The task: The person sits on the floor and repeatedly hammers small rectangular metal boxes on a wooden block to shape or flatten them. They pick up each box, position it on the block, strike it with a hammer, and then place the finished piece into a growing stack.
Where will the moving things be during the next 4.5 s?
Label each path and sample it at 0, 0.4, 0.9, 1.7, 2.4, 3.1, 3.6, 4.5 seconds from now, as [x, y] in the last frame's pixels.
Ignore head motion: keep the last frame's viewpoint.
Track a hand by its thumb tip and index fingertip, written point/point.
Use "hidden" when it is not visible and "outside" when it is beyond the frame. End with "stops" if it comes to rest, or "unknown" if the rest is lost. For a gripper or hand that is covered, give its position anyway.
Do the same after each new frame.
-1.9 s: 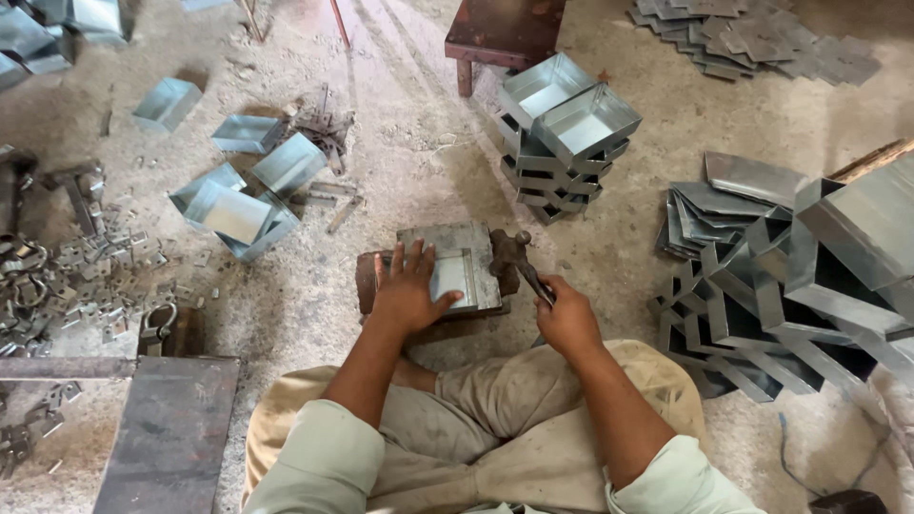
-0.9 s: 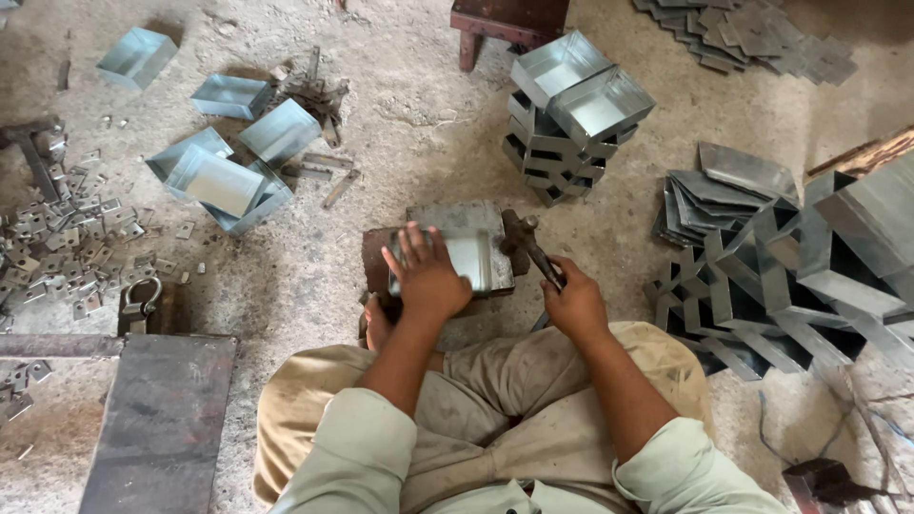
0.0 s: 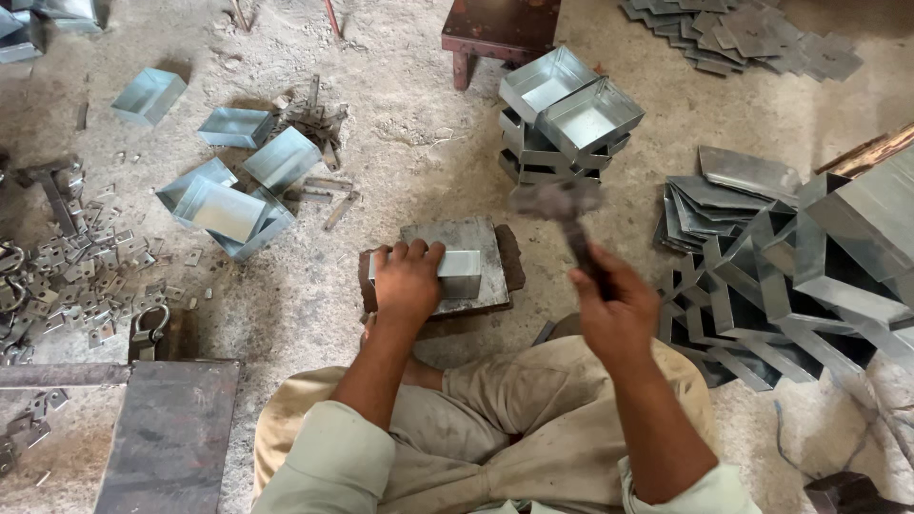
hammer: [570, 224] [600, 241] [747, 187] [468, 237] [568, 247] [512, 263] [511, 257] [510, 269]
rectangular sheet-metal box: [428, 273] [429, 270] [475, 261] [477, 256] [471, 264] [424, 273] [418, 272] [428, 277]
left hand: [428, 271]/[436, 254] [425, 275]/[432, 247] [444, 270]/[437, 246] [448, 265]/[439, 243] [434, 263]/[435, 243] [427, 270]/[439, 254] [424, 271]/[434, 255] [449, 286]/[416, 241]
right hand: [573, 275]/[586, 253] [594, 291]/[624, 261] [653, 256]/[695, 231] [498, 273]/[494, 243] [559, 294]/[575, 268] [529, 289]/[532, 257] [521, 285]/[524, 258] [521, 299]/[524, 272]

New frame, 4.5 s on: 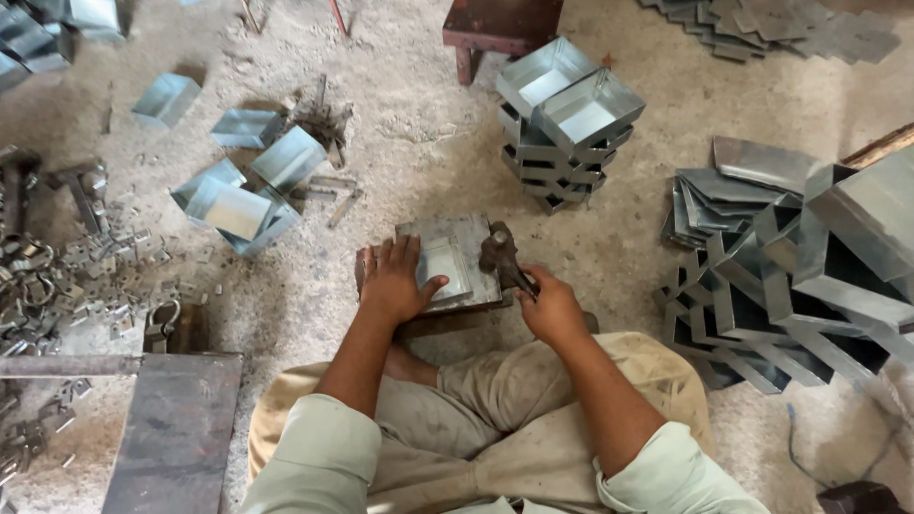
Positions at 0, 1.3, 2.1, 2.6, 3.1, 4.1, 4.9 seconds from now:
hammer: [507, 264] [504, 238] [509, 250] [472, 269] [496, 283] [505, 291] [505, 291]
rectangular sheet-metal box: [426, 273] [439, 268] [436, 271] [421, 310] [366, 245] [279, 156] [279, 156]
rectangular sheet-metal box: [874, 217] [874, 217] [874, 217] [874, 217] [890, 214] outside [590, 199]
left hand: [446, 281]/[414, 237] [449, 308]/[415, 233] [438, 314]/[408, 245] [425, 294]/[411, 277] [364, 295]/[328, 212] [410, 269]/[390, 248] [429, 252]/[451, 254]
right hand: [518, 293]/[521, 267] [521, 267]/[532, 244] [536, 289]/[545, 261] [499, 303]/[501, 273] [515, 309]/[520, 281] [803, 233]/[847, 207] [611, 269]/[590, 258]

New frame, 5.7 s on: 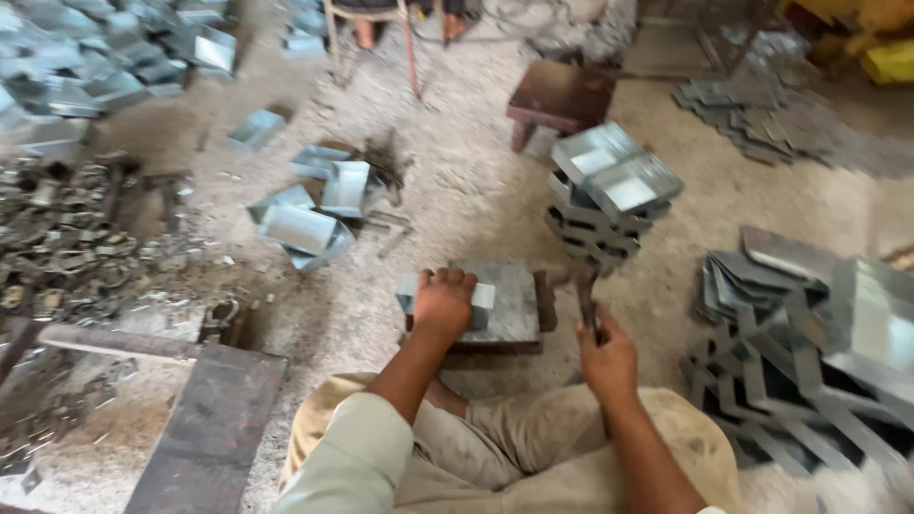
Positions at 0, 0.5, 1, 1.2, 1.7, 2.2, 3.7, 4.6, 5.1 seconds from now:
hammer: [586, 293] [598, 269] [571, 259] [527, 268] [539, 266] [544, 310] [529, 292] [569, 324] [587, 299]
rectangular sheet-metal box: [446, 301] [447, 302] [449, 299] [450, 297] [453, 298] [460, 301] [447, 325] [482, 320] [463, 309]
left hand: [461, 293]/[467, 280] [464, 297]/[469, 286] [465, 297]/[469, 284] [465, 294]/[468, 285] [471, 293]/[473, 283] [465, 286]/[465, 267] [456, 315]/[430, 307] [455, 331]/[453, 274] [468, 307]/[476, 294]
right hand: [580, 323]/[603, 297] [579, 289]/[585, 282] [555, 283]/[569, 255] [533, 294]/[538, 263] [536, 299]/[545, 269] [552, 343]/[556, 317] [530, 314]/[541, 294] [557, 340]/[558, 340] [592, 331]/[600, 309]

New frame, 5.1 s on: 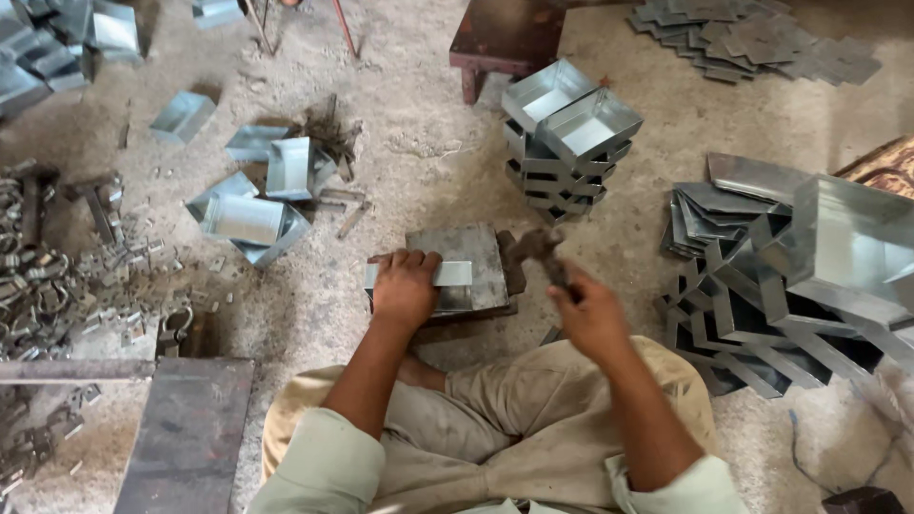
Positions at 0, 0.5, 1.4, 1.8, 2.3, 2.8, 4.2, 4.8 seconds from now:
hammer: [547, 258] [506, 256] [508, 284] [520, 250] [478, 248] [483, 259] [491, 263] [538, 244]
rectangular sheet-metal box: [420, 284] [422, 290] [431, 292] [437, 281] [442, 281] [438, 283] [417, 308] [428, 253]
left hand: [427, 280]/[434, 265] [431, 284]/[436, 274] [431, 277]/[423, 254] [460, 326]/[428, 251] [449, 322]/[433, 249] [448, 326]/[435, 250] [416, 298]/[404, 295] [450, 301]/[390, 232]
right hand: [554, 291]/[562, 266] [517, 291]/[523, 262] [514, 312]/[521, 289] [523, 281]/[533, 252] [489, 276]/[489, 245] [501, 279]/[496, 250] [507, 291]/[514, 265] [542, 283]/[559, 244]

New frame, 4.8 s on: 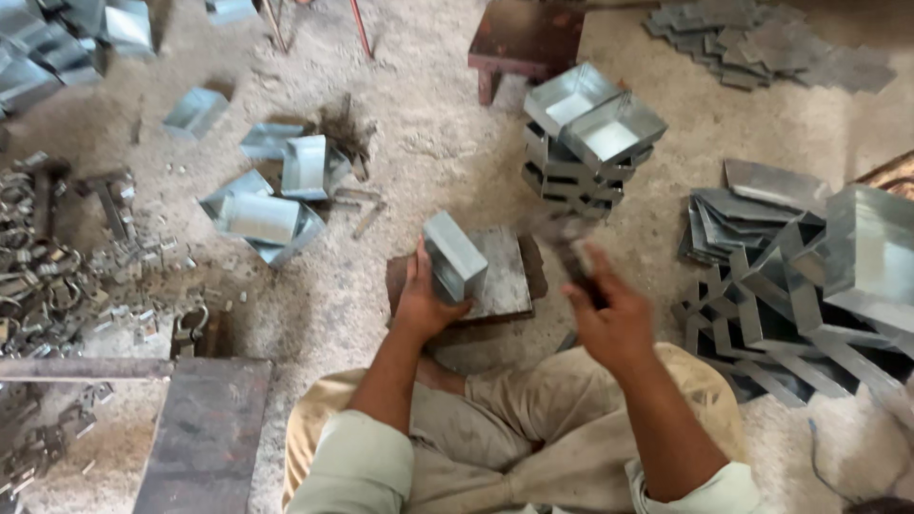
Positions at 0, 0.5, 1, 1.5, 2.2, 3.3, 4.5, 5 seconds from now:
hammer: [567, 250] [528, 264] [521, 291] [521, 295] [524, 294] [563, 249] [506, 245] [526, 279]
rectangular sheet-metal box: [453, 256] [451, 255] [406, 287] [273, 163] [225, 143] stops
rectangular sheet-metal box: [875, 254] [875, 254] [875, 254] [875, 254] [870, 249] [424, 278] [426, 276] [437, 278]
left hand: [472, 305]/[414, 234] [472, 302]/[411, 234] [402, 319]/[392, 282] [395, 251]/[369, 233] [416, 277]/[404, 266] [431, 264]/[437, 253] [438, 266]/[446, 258] [436, 256]/[438, 242]
right hand: [572, 290]/[589, 251] [535, 299]/[547, 263] [524, 318]/[532, 288] [544, 307]/[561, 269] [820, 267]/[832, 236] [569, 285]/[579, 255] [519, 286]/[519, 250] [541, 313]/[542, 281]

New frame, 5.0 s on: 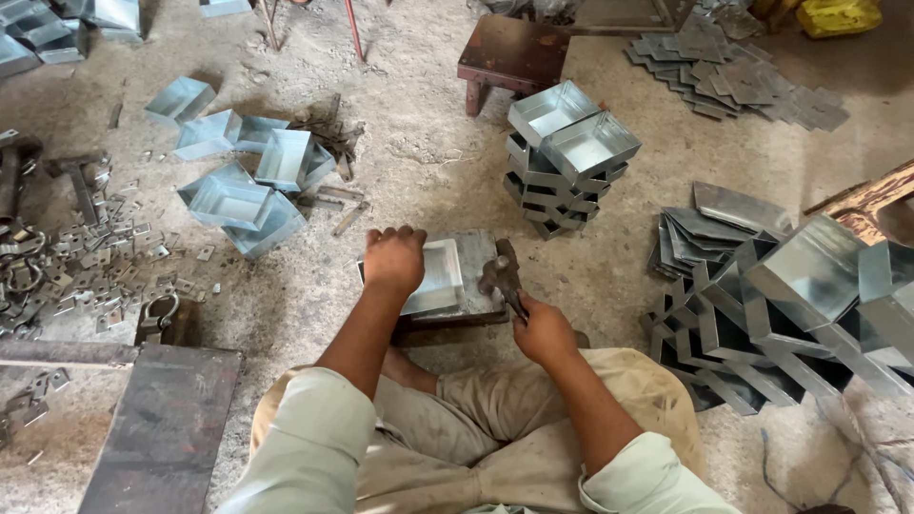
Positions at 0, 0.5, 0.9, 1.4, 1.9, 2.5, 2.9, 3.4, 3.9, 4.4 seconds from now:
hammer: [506, 286] [505, 252] [493, 255] [522, 270] [493, 262] [519, 291] [536, 294] [611, 225] [522, 260] [679, 223]
rectangular sheet-metal box: [418, 278] [424, 272] [419, 272] [415, 293] [414, 304] [430, 277] [436, 299] [441, 283] [445, 279] [448, 279]
left hand: [419, 258]/[421, 245] [445, 283]/[429, 243] [443, 281]/[428, 242] [437, 312]/[407, 246] [422, 288]/[415, 302] [449, 277]/[404, 247] [409, 315]/[397, 256] [425, 278]/[430, 266] stops
right hand: [518, 319]/[520, 289] [515, 287]/[523, 256] [497, 283]/[505, 253] [530, 309]/[543, 271] [501, 301]/[506, 272] [521, 318]/[526, 304] [530, 315]/[537, 300] [599, 277]/[619, 256] [529, 295]/[537, 264] [640, 286]/[667, 269]

